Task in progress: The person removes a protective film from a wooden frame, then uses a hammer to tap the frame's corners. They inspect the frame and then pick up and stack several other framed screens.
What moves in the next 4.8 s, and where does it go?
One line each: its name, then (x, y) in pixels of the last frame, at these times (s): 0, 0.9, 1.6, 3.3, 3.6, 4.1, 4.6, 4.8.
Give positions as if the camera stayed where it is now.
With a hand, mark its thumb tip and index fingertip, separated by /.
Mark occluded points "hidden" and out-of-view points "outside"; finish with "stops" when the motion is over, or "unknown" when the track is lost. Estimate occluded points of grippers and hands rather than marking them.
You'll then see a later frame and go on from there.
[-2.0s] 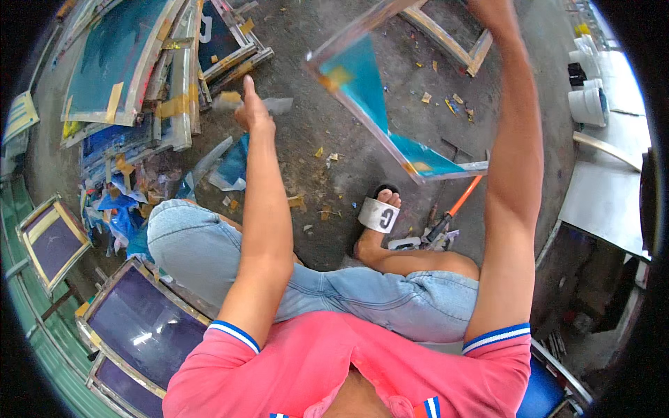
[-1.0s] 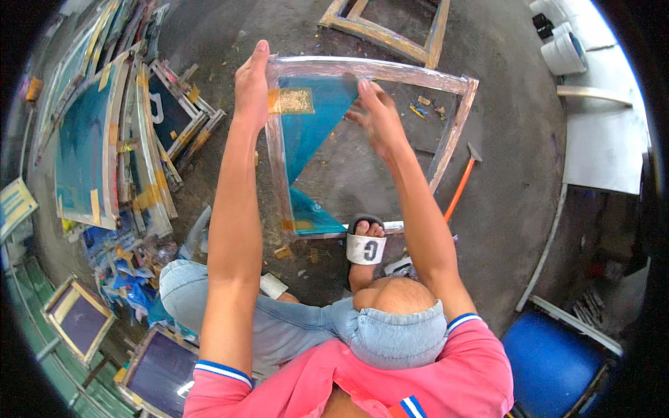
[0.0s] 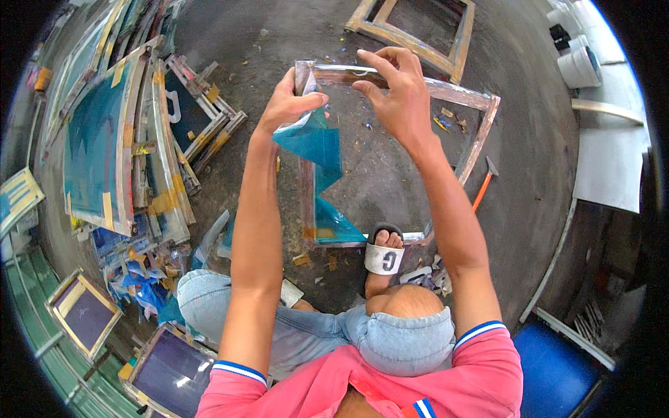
worn rectangular screen frame: (385, 155) (387, 157) (388, 155) (383, 154) (383, 154) (377, 154) (378, 158) (372, 160)
large teal film piece: (314, 141) (311, 144) (308, 130) (314, 153) (317, 150) (171, 261) (172, 322) (172, 322)
left hand: (325, 96)/(319, 74) (320, 95)/(314, 79) (315, 91)/(296, 90) (284, 107)/(296, 119) (284, 130)/(293, 145) (141, 316)/(145, 313) (125, 291)/(114, 289) (289, 182)/(273, 172)
right hand: (367, 75)/(366, 62) (485, 144)/(483, 147) (357, 50)/(365, 53) (325, 76)/(355, 77) (325, 76)/(357, 77) (334, 70)/(359, 74) (336, 69)/(365, 74) (337, 69)/(367, 74)

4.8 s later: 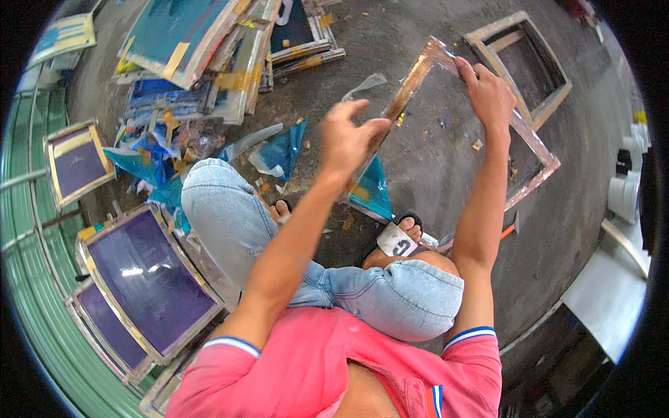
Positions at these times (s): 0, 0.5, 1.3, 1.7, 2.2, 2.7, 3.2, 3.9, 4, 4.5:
crumpled clear tape: hidden hidden hidden hidden (402, 88) (345, 70) (421, 22) stops
left hand: (370, 124)/(359, 109) (384, 109)/(386, 111) (396, 83)/(401, 86) (400, 89)/(400, 87) (393, 85)/(393, 89) (347, 62)/(349, 63) (421, 18)/(428, 24) stops
right hand: (458, 62)/(474, 82) (464, 64)/(479, 84) (462, 64)/(483, 88) (461, 63)/(482, 87) (466, 66)/(485, 89) (462, 65)/(484, 87) (419, 85)/(435, 90) (427, 74)/(425, 74) (430, 75)/(426, 77) (426, 76)/(427, 81)

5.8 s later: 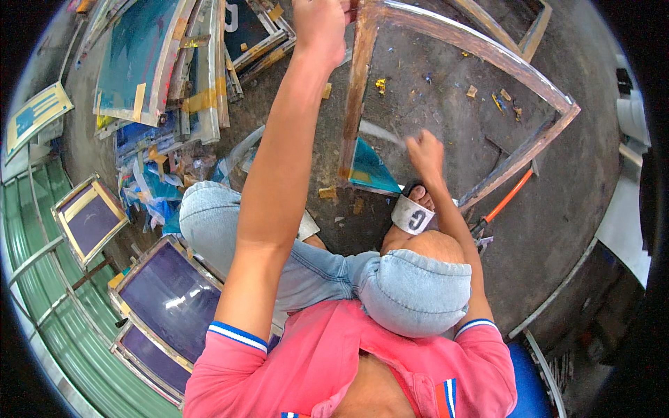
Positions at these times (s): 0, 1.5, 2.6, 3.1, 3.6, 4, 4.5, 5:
worn rectangular screen frame: (441, 107) (428, 100) (442, 72) (443, 100) (429, 129) (432, 129) (420, 118) (421, 118)
small teal film piece with yellow tape: (369, 170) (362, 169) (356, 119) (395, 56) (370, 89) (383, 89) (324, 93) (323, 99)
crumpled clear tape: hidden outside (166, 207) hidden hidden hidden hidden hidden
yellow tape scrap: hidden hidden hidden (400, 15) (371, 49) (374, 48) (377, 44) (378, 45)
left hand: outside outside (177, 212)/(176, 206) (157, 90)/(177, 64) (335, 28)/(338, 39) (335, 26)/(338, 42) (328, 25)/(345, 43) (340, 70)/(335, 52)
right hand: (411, 139)/(419, 144) (405, 9)/outside outside (538, 109)/(542, 107) (484, 127)/(496, 129) (417, 71)/(420, 102) (302, 125)/(314, 118) (414, 44)/(419, 42)

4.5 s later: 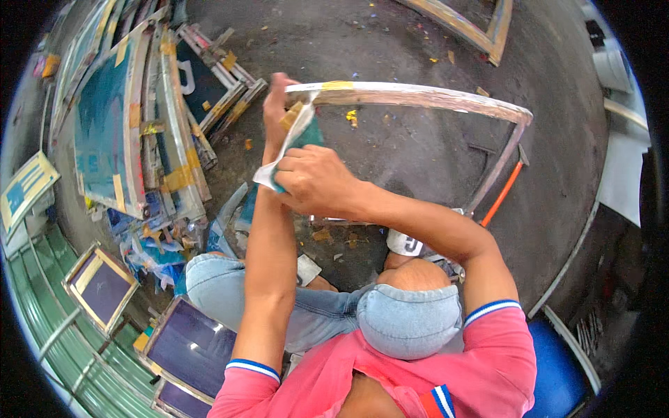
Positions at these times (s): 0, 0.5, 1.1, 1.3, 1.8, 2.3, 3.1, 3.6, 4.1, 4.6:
worn rectangular screen frame: (395, 157) (396, 156) (383, 155) (381, 153) (378, 156) (381, 160) (391, 163) (385, 164) (384, 165) (381, 170)
small teal film piece with yellow tape: (295, 146) (296, 149) (341, 126) (302, 61) (283, 79) hidden (133, 255) stops
yellow tape scrap: (337, 86) (339, 85) (345, 83) (344, 84) (342, 86) (340, 87) (344, 92) (338, 93) (454, 20) hidden
left hand: (280, 78)/(304, 91) (304, 124)/(296, 102) (281, 70)/(316, 87) (304, 70)/(324, 78) (278, 70)/(331, 80) (263, 84)/(321, 90) (326, 107)/(317, 97) (321, 111)/(315, 100) stops
right hand: (278, 194)/(288, 183) (375, 78)/(381, 71) (320, 166)/(331, 163) (292, 62)/(299, 75) (324, 101)/(332, 105) unknown

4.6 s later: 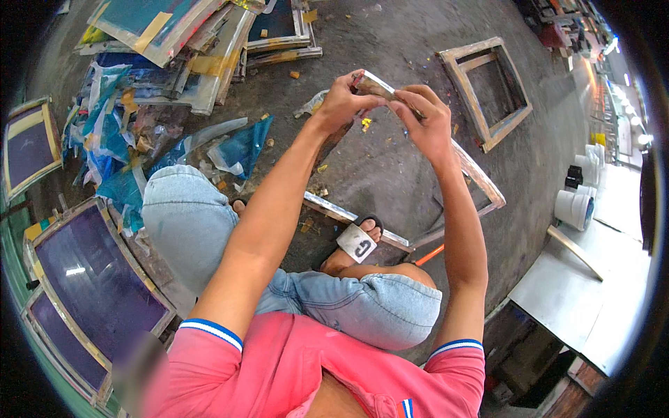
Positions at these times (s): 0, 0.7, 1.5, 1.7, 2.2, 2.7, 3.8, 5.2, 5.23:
worn rectangular screen frame: (399, 167) (396, 167) (396, 168) (396, 168) (399, 167) (403, 174) (405, 172) (352, 125) (352, 123)
clear and yellow tape strip: hidden (400, 94) (412, 101) (400, 90) (421, 109) (532, 171) hidden hidden hidden
left hand: (384, 101)/(382, 91) (385, 102)/(381, 91) (382, 103)/(379, 93) (382, 103)/(380, 92) (380, 102)/(376, 92) (367, 92)/(366, 91) (348, 90)/(346, 85) (276, 115)/(287, 138) (281, 117)/(289, 138)
right hand: (401, 100)/(401, 94) (404, 92)/(403, 92) (412, 74)/(403, 88) (394, 85)/(400, 94) (433, 89)/(440, 98) (544, 166)/(543, 164) (96, 154)/(100, 136) (433, 246)/(437, 253) (433, 245)/(437, 251)

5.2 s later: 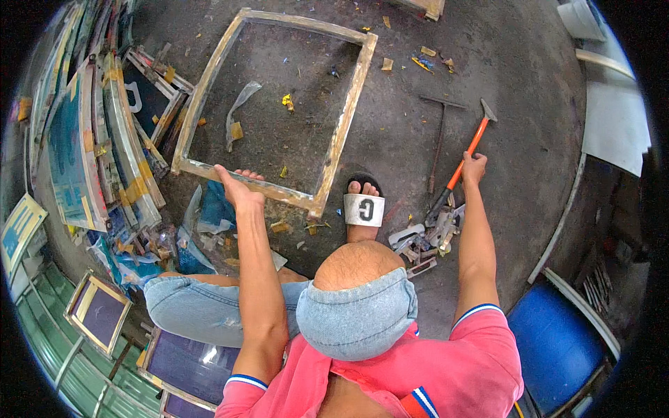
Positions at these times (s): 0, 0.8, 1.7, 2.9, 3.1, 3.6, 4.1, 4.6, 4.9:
worn rectangular screen frame: (278, 111) (313, 86) (314, 86) (304, 84) (306, 85) (308, 84) (305, 84) (312, 81) (310, 81)
orange-handled hammer-like scraper: (462, 167) (422, 221) (418, 230) (410, 216) (408, 179) (410, 187) (407, 179) (414, 143) (413, 143)
left hand: (215, 165)/(238, 171) (312, 151)/(314, 149) (357, 154)/(356, 147) (347, 147)/(348, 141) (350, 146)/(351, 140) (348, 148)/(347, 141) (348, 151)/(347, 146) (350, 156)/(350, 150) (347, 160)/(347, 153)
right hand: (466, 151)/(475, 154) (420, 222)/(425, 197) (417, 230)/(421, 201) (408, 209)/(412, 179) (408, 183)/(412, 154) (409, 188)/(413, 159) (408, 166)/(410, 140) (407, 122)/(411, 102) (405, 115)/(405, 95)

